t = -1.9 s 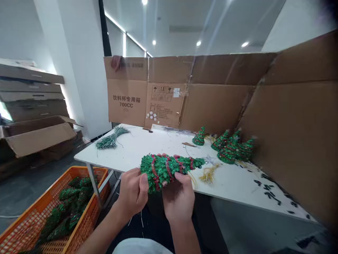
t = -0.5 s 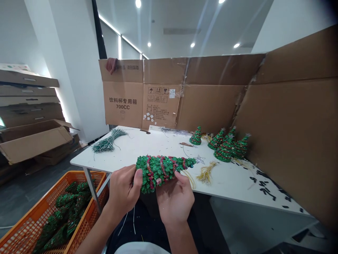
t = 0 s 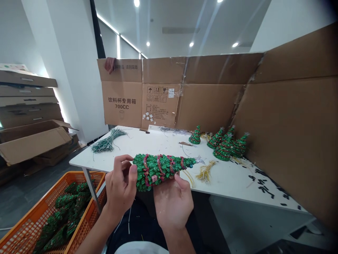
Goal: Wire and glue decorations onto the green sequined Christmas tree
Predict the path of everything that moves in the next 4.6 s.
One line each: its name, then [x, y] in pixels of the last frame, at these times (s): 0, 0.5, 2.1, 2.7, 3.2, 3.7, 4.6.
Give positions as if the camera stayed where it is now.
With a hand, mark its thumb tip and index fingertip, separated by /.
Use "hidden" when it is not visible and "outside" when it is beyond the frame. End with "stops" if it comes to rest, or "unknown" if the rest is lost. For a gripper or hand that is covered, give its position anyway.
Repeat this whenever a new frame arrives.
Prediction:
green sequined Christmas tree with red garland: [157, 169] [158, 167] [145, 164] [147, 166] [151, 165] [147, 166] [149, 162]
left hand: [134, 164]/[134, 162] [157, 180]/[143, 152] [125, 160]/[138, 159] [129, 161]/[142, 163] [143, 174]/[139, 158] [132, 167]/[138, 155] [143, 189]/[145, 160]
right hand: [175, 171]/[169, 155] [178, 171]/[172, 155] [159, 172]/[165, 155] [160, 173]/[168, 158] [160, 176]/[170, 153] [155, 184]/[166, 155] [156, 171]/[167, 152]

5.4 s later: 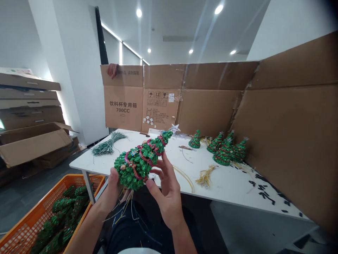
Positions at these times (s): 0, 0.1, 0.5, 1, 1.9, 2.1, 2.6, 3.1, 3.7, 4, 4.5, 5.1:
green sequined Christmas tree with red garland: [140, 161] [141, 162] [141, 162] [138, 162] [158, 163] [156, 162] [144, 169] [143, 174] [122, 162] [120, 161] [125, 164] [129, 166]
yellow and white wire: hidden hidden hidden hidden hidden hidden hidden hidden hidden hidden [181, 175] [190, 169]
left hand: [110, 167]/[138, 161] [111, 167]/[137, 160] [109, 165]/[139, 162] [116, 157]/[137, 165] [140, 170]/[139, 162] [140, 171]/[137, 157] [146, 182]/[141, 159] [145, 174]/[140, 162] [117, 158]/[124, 151] [115, 158]/[122, 151] [122, 159]/[129, 154] [124, 160]/[132, 156]
right hand: [150, 178]/[164, 154] [150, 179]/[164, 154] [150, 180]/[164, 154] [148, 183]/[164, 156] [148, 181]/[174, 153] [145, 184]/[173, 153] [131, 209]/[159, 159] [131, 205]/[152, 159] [167, 166]/[169, 159] [187, 171]/[188, 170] [185, 175]/[188, 174] [195, 164]/[192, 162]

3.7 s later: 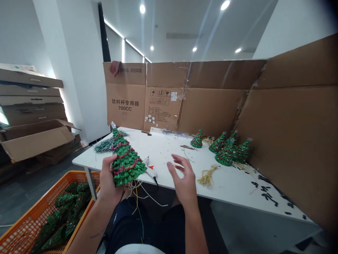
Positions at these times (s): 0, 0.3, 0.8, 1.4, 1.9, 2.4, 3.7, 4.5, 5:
green sequined Christmas tree with red garland: [125, 159] [123, 159] [128, 162] [132, 163] [137, 167] [142, 170] [141, 171] [143, 172] [146, 175]
yellow and white wire: hidden hidden [183, 174] [192, 168] [183, 165] [183, 169] [185, 175] [197, 187] [202, 189]
left hand: [120, 155]/[127, 149] [119, 155]/[124, 149] [125, 156]/[132, 151] [127, 157]/[135, 154] [133, 160]/[138, 158] [138, 164]/[141, 160] [139, 165]/[141, 156] [143, 168]/[143, 155] [146, 171]/[145, 161]
right hand: [170, 164]/[172, 157] [189, 170]/[190, 169] [186, 174]/[189, 173] [198, 164]/[194, 161] [185, 161]/[183, 160] [183, 164]/[182, 163] [189, 169]/[186, 168] [170, 172]/[161, 171] [173, 172]/[166, 171]

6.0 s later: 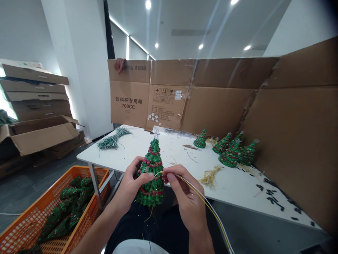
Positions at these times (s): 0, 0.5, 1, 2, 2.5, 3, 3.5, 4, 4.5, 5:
yellow and white wire: [200, 193] [200, 194] [201, 194] [185, 202] [187, 205] [187, 207] [187, 207] [187, 204] [183, 203] [183, 205]
left hand: [151, 171]/[148, 161] [153, 172]/[149, 162] [152, 171]/[148, 160] [156, 173]/[152, 164] [156, 173]/[151, 165] [159, 178]/[152, 164] [161, 180]/[152, 162] [158, 176]/[151, 160] stops
right hand: [169, 174]/[163, 173] [169, 174]/[164, 173] [170, 174]/[164, 173] [169, 183]/[161, 178] [172, 181]/[163, 176] [172, 182]/[162, 177] [172, 181]/[161, 177] [173, 181]/[163, 176] [167, 181]/[160, 179] [169, 182]/[160, 181]

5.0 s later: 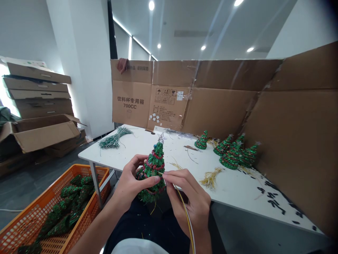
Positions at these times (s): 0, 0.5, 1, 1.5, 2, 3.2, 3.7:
yellow and white wire: [185, 205] [178, 210] [177, 208] [188, 198] [190, 188] [184, 188] [179, 187]
right hand: [170, 182]/[162, 181] [167, 184]/[158, 181] [164, 181]/[154, 173] [165, 174]/[167, 177] [166, 175]/[163, 173] [165, 175]/[167, 174] [164, 176]/[162, 176]

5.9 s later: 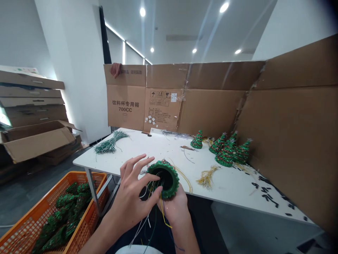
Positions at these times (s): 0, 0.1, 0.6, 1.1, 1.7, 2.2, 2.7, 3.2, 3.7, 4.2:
green sequined Christmas tree with red garland: [163, 179] [163, 178] [164, 177] [164, 175] [163, 176] [169, 176] [178, 176] [180, 173] [181, 174] [168, 179]
yellow and white wire: hidden hidden hidden hidden hidden hidden [163, 177] [160, 178] [160, 184] hidden
left hand: [157, 185]/[159, 182] [155, 182]/[159, 182] [151, 181]/[155, 187] [151, 178]/[155, 179] [151, 179]/[155, 184] [152, 179]/[157, 182] [154, 180]/[153, 185] [152, 178]/[151, 183] [157, 189]/[158, 193] [169, 200]/[168, 183]
right hand: [168, 167]/[163, 166] [166, 168]/[163, 166] [168, 169]/[166, 165] [174, 167]/[167, 160] [175, 169]/[165, 162] [185, 169]/[171, 163] [190, 167]/[184, 161] [196, 167]/[188, 158] [198, 168]/[190, 158] [188, 168]/[175, 159]

